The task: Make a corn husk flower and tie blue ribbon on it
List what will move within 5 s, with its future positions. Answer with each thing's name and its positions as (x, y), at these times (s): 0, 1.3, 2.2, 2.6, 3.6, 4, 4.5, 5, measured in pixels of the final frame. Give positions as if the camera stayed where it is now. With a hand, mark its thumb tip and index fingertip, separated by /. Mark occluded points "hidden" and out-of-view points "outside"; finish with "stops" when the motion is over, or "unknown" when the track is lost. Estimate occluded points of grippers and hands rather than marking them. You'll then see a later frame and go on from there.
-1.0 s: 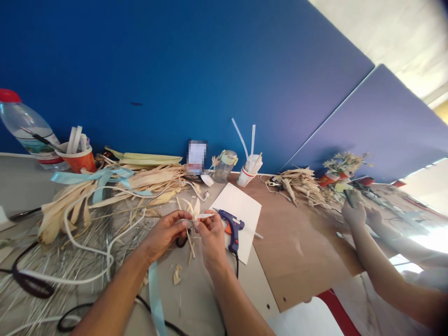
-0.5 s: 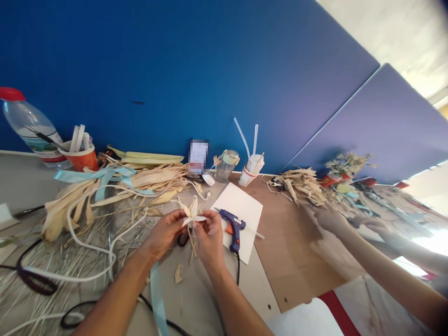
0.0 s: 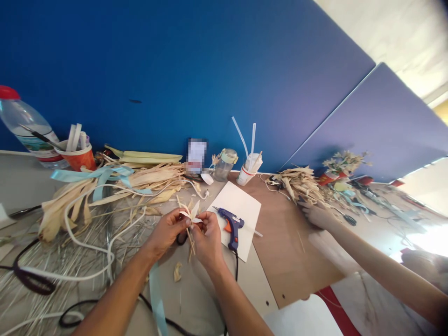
corn husk flower: (191, 217) (210, 207) (205, 208) (198, 212) (193, 213) (197, 220) stops
left hand: (194, 220)/(189, 220) (175, 204)/(177, 213) (186, 212)/(186, 216) (196, 221)/(199, 217) (193, 218)/(196, 210) (197, 224)/(200, 218) (195, 226)/(195, 228) (195, 224)/(194, 228)
right hand: (193, 225)/(199, 218) (211, 214)/(217, 212) (208, 215)/(213, 213) (202, 220)/(205, 217) (207, 212)/(202, 213) (202, 214)/(203, 222) (202, 215)/(202, 223) (202, 220)/(205, 211)

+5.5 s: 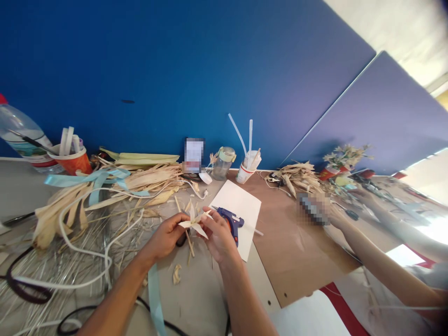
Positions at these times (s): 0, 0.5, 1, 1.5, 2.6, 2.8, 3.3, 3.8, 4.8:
corn husk flower: (193, 222) (181, 209) (183, 209) (188, 217) (179, 215) (156, 198) (157, 198) (167, 198) (168, 199)
black-handled scissors: (183, 239) (183, 239) (183, 239) (183, 239) (183, 239) (183, 239) (183, 239) (185, 235) (174, 231)
left hand: (192, 223)/(192, 228) (182, 214)/(183, 216) (184, 214)/(185, 218) (190, 224)/(188, 229) (178, 221)/(179, 225) (163, 207)/(163, 207) (165, 204)/(165, 207) (171, 207)/(174, 205) (172, 208)/(174, 207)
right hand: (203, 215)/(206, 209) (210, 213)/(216, 207) (194, 219)/(195, 215) (187, 224)/(190, 227) (190, 233)/(191, 214) (204, 214)/(206, 208) (217, 207)/(215, 218) (207, 228)/(204, 223) (199, 222)/(199, 210)

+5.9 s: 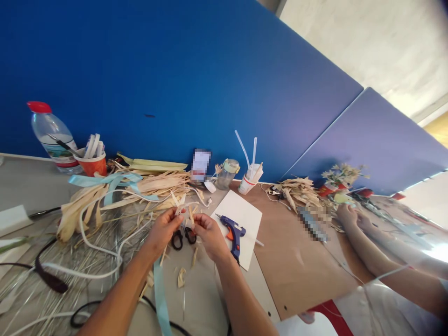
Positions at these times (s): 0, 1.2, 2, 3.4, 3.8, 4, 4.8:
corn husk flower: (178, 205) (176, 212) (163, 202) (174, 204) (176, 207) stops
black-handled scissors: (183, 235) (183, 235) (183, 235) (194, 219) (193, 221) stops
small corn husk petal: (191, 217) (189, 223) (198, 223) hidden hidden hidden hidden
left hand: (188, 215)/(187, 212) (186, 216)/(180, 227) (176, 206)/(170, 213) (186, 213)/(185, 210) (186, 213)/(188, 214) stops
right hand: (191, 226)/(190, 220) (191, 228)/(190, 231) (199, 222)/(201, 226) (208, 215)/(209, 210) (204, 219)/(203, 214) (202, 220)/(198, 218) (196, 233)/(198, 216)

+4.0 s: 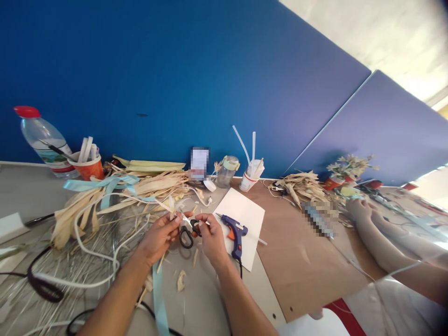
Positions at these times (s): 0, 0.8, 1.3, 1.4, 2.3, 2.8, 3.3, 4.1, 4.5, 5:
corn husk flower: (172, 210) (175, 209) (183, 211) (183, 212) (182, 211) (178, 209) (171, 205) stops
black-handled scissors: (188, 228) (191, 225) (202, 218) (202, 218) (222, 213) (216, 215) (206, 219) (209, 218) (207, 219) (204, 221)
left hand: (184, 218)/(184, 218) (186, 216)/(188, 217) (191, 223)/(189, 216) (192, 224)/(189, 216) (192, 222)/(192, 223) (188, 218)/(185, 222) (181, 214)/(175, 208) (183, 215)/(181, 209) (181, 213)/(177, 213) (180, 213)/(171, 209)
right hand: (200, 222)/(196, 219) (194, 235)/(197, 216) (192, 225)/(200, 211) (190, 224)/(199, 212) (211, 215)/(219, 210) (204, 218)/(213, 211) (198, 223)/(205, 213) (201, 223)/(207, 213) (198, 225)/(204, 214) (195, 226)/(202, 214)

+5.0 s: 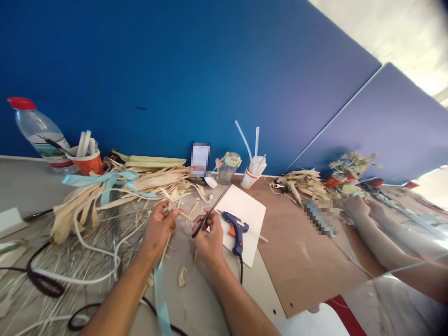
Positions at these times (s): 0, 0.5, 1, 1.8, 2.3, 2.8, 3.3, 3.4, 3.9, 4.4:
corn husk flower: (171, 203) (171, 203) (189, 211) (181, 206) (171, 202) (155, 199) stops
black-handled scissors: (206, 217) (209, 216) (209, 214) (218, 208) (212, 213) (203, 226) (201, 229) stops
left hand: (181, 209)/(172, 205) (184, 209)/(185, 209) (198, 222)/(194, 220) (191, 215)/(189, 218) (183, 209)/(179, 213) (170, 204)/(167, 205) (170, 204)/(168, 206) (171, 205)/(169, 205) (168, 203)/(167, 207) (167, 203)/(166, 207)
right hand: (196, 223)/(203, 210) (197, 219)/(206, 210) (196, 216)/(206, 211) (207, 213)/(215, 205) (202, 218)/(208, 207) (196, 232)/(194, 219) (197, 236)/(194, 229) (196, 236)/(194, 230) (198, 239)/(195, 233) (199, 241)/(196, 236)

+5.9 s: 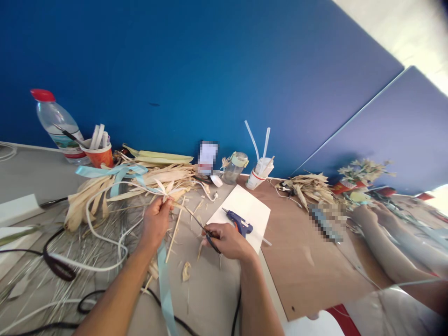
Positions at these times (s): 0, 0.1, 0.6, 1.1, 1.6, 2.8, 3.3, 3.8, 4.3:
corn husk flower: (165, 193) (165, 193) (166, 193) (175, 196) (175, 196) (172, 194) (186, 200) (191, 201) (192, 205)
black-handled scissors: (206, 232) (206, 232) (211, 235) (212, 238) (210, 238) (203, 222) (215, 208) (211, 208) (208, 210)
left hand: (174, 200)/(172, 203) (173, 200)/(172, 203) (174, 199)/(175, 201) (184, 204)/(183, 205) (183, 204)/(183, 205) (184, 203)/(179, 205) (194, 211)/(189, 212) (198, 214)/(195, 214) (197, 214)/(197, 216)
right hand: (205, 241)/(204, 243) (205, 241)/(205, 243) (207, 246)/(202, 239) (207, 250)/(204, 246) (209, 250)/(206, 248) (201, 225)/(199, 220) (204, 213)/(212, 200) stops

